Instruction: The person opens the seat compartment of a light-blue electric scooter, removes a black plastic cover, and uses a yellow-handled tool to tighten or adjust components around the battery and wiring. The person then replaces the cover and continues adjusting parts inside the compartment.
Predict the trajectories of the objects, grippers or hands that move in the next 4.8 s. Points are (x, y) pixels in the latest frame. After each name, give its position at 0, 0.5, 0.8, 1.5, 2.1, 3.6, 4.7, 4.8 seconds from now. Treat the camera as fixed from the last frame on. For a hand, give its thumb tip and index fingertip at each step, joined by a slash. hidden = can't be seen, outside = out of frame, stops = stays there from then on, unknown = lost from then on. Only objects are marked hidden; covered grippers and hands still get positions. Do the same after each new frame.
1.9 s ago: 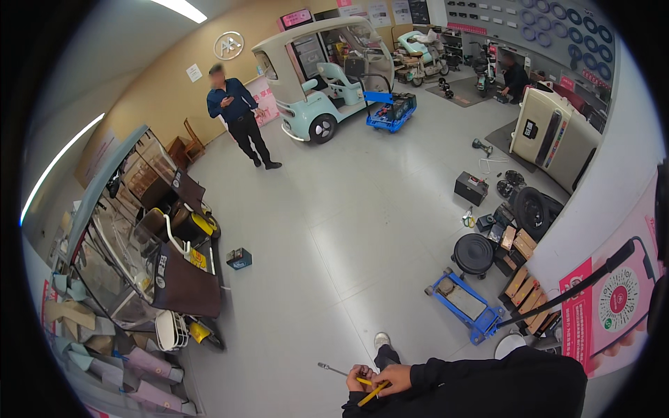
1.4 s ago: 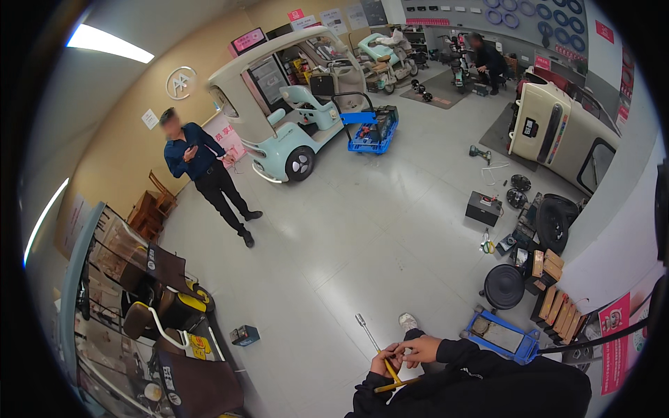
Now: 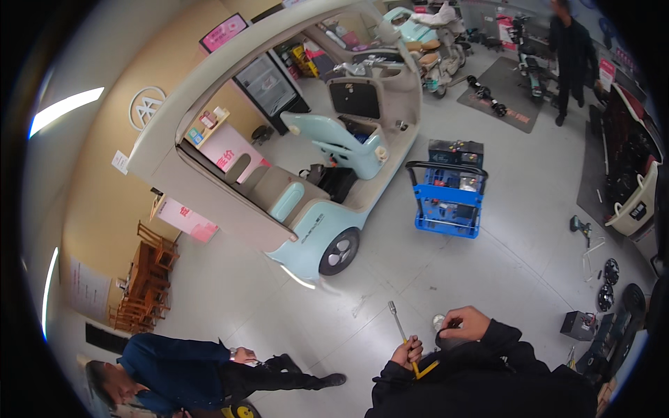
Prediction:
yellow T-handle socket wrench: (408, 346) (352, 216) (334, 165) (286, 200) (288, 225) hidden hidden hidden
left hand: (411, 335)/(415, 340) (356, 208)/(356, 216) (336, 161)/(337, 168) (287, 193)/(288, 201) (289, 219)/(284, 226) (304, 102)/(303, 106) (299, 111)/(297, 115) (298, 112)/(297, 116)
right hand: (441, 336)/(444, 331) (377, 183)/(380, 182) (379, 147)/(380, 151) (363, 142)/(363, 145) (352, 137)/(355, 136) (378, 150)/(380, 152) stops

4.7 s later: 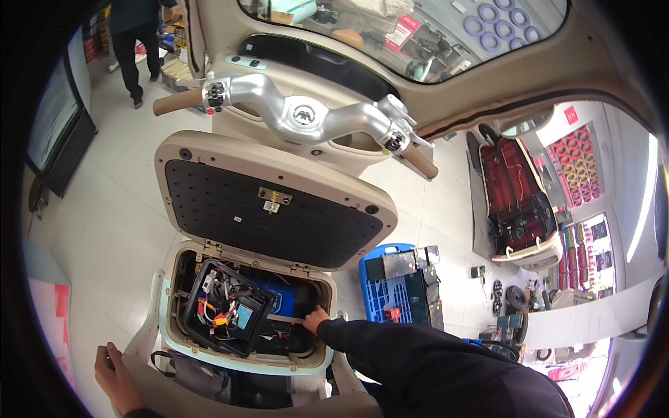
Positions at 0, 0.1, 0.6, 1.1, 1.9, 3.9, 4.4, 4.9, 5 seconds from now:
left hand: (104, 341)/(112, 359) (104, 342)/(112, 359) (116, 344)/(122, 360) (117, 344)/(124, 357) (122, 343)/(128, 358) (114, 340)/(121, 351) (105, 329)/(105, 337) (102, 331)/(105, 347) (103, 334)/(107, 350)
right hand: (310, 324)/(310, 325) (310, 323)/(310, 325) (313, 322)/(315, 324) (315, 320)/(315, 321) (319, 321)/(319, 320) (322, 319)/(324, 314) (322, 319)/(322, 308) (316, 315)/(319, 300) (317, 323)/(319, 308)

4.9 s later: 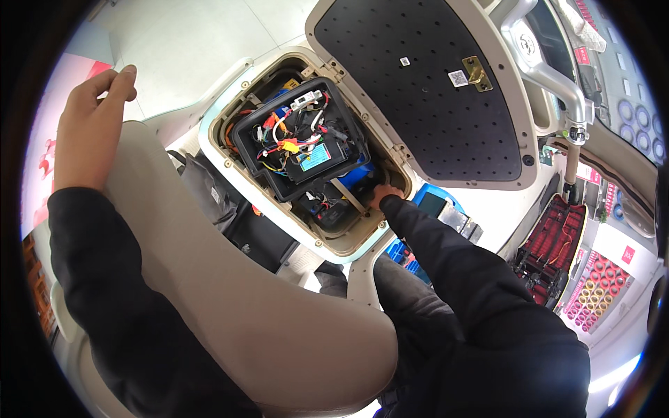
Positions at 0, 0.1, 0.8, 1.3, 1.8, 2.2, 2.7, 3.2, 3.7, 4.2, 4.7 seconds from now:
left hand: (129, 76)/(115, 107) (127, 82)/(115, 113) (128, 72)/(114, 104) (126, 78)/(112, 110) (130, 79)/(116, 112) (135, 77)/(121, 112) (132, 80)/(118, 113) (140, 77)/(124, 112) (133, 83)/(116, 118) (137, 87)/(122, 123) (150, 77)/(134, 112)
right hand: (362, 206)/(373, 196) (359, 215)/(368, 203) (366, 205)/(368, 196) (358, 201)/(362, 194) (357, 209)/(362, 199) (361, 215)/(364, 208) (361, 213)/(363, 211) (364, 211)/(367, 207) (343, 196)/(354, 177) (333, 193)/(350, 162) (326, 199)/(337, 202)

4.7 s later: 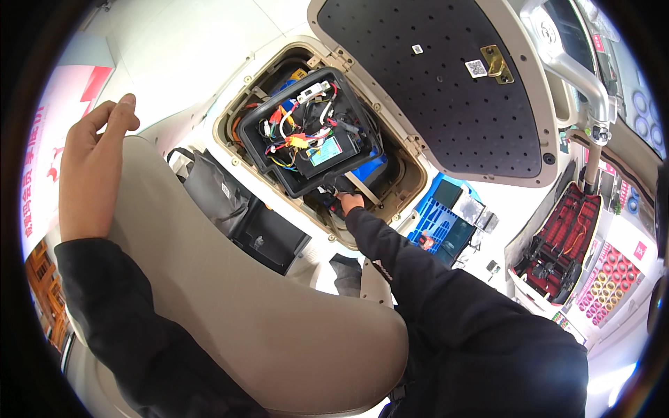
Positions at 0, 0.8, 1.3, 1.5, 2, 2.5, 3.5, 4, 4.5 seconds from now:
black plastic tray with wiring: (308, 132) (308, 132) (308, 132) (308, 132) (308, 132) (255, 132) (220, 145) stops
left hand: (125, 110)/(118, 145) (118, 128)/(115, 164) (109, 139)/(107, 175) (127, 123)/(119, 158) (132, 104)/(124, 130) (111, 126)/(114, 132) (125, 118)/(123, 126) (151, 128)/(144, 100) (159, 112)/(139, 111)
right hand: (331, 194)/(342, 196) (319, 186)/(336, 199) (317, 205)/(327, 212) (327, 205)/(340, 211) (333, 209)/(338, 217) (271, 95)/(274, 100) (283, 105)/(288, 104) (172, 147)/(158, 115) (247, 101)/(253, 92)

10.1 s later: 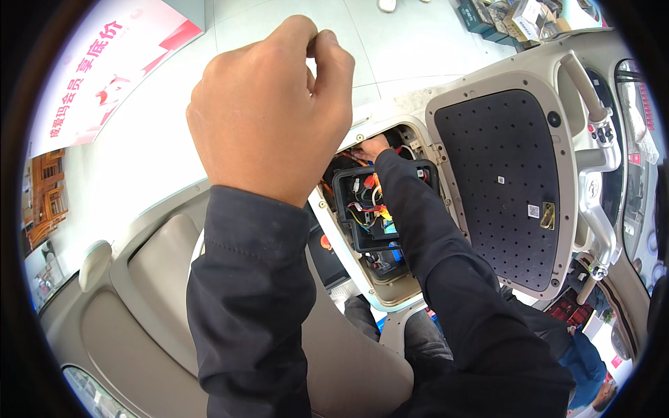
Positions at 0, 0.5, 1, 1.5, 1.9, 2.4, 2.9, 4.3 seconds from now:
left hand: (318, 44)/(302, 65) (323, 41)/(304, 64) (326, 42)/(304, 67) (325, 46)/(301, 70) (321, 46)/(300, 71) (331, 42)/(312, 66) (346, 32)/(323, 55) (329, 53)/(309, 73)
right hand: (353, 130)/(352, 130) (352, 134)/(353, 130) (355, 135)/(355, 132) (352, 135)/(353, 131) (348, 142)/(352, 135) (355, 143)/(357, 133) (363, 139)/(366, 124) (378, 155)/(387, 161)

